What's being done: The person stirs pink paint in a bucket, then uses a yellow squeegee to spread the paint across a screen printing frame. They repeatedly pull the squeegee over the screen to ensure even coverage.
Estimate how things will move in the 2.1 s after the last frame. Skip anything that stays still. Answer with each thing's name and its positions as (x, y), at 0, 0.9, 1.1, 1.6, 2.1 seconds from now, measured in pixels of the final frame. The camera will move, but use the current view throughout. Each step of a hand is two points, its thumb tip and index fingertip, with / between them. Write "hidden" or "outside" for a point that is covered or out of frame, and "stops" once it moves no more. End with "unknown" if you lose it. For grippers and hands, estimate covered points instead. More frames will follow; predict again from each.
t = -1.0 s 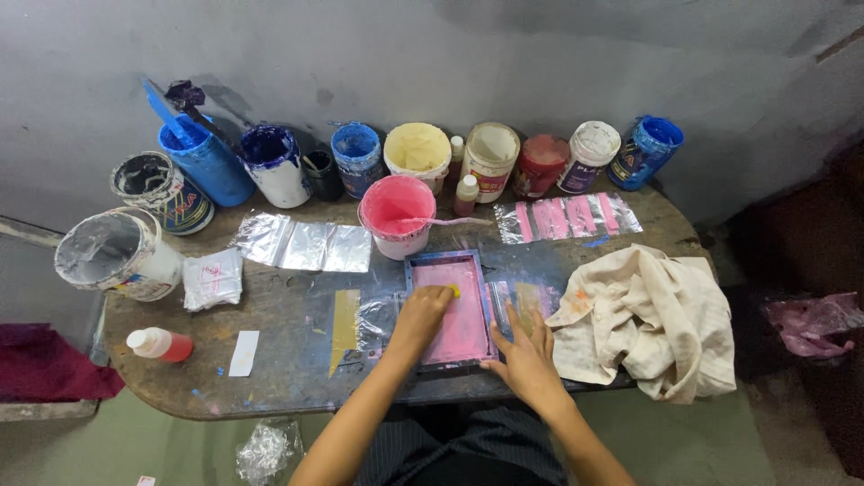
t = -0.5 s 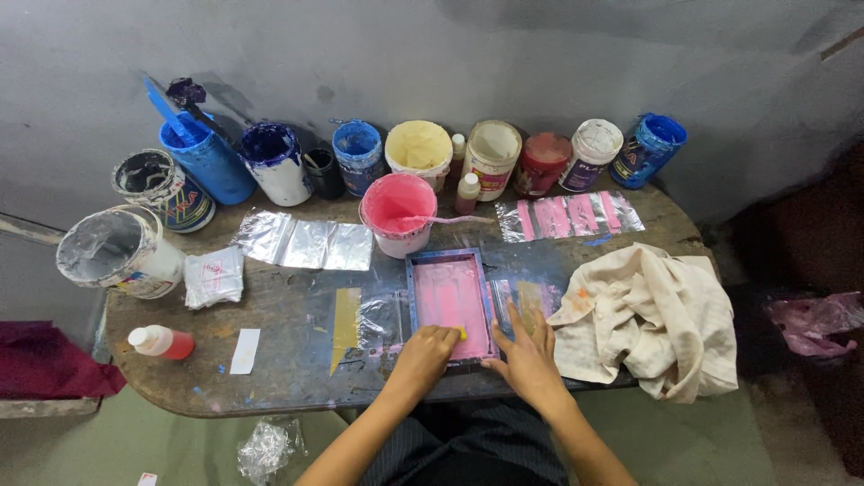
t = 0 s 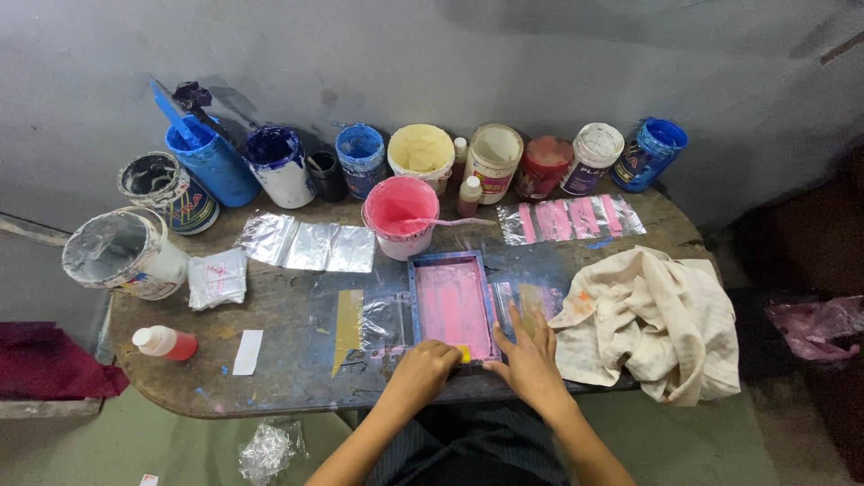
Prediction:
left hand: (448, 364)/(453, 362) (424, 329)/(408, 334) stops
right hand: (485, 367)/(494, 327) (489, 376)/(509, 331) (488, 375)/(508, 330) (489, 376)/(510, 330) (501, 374)/(510, 329)

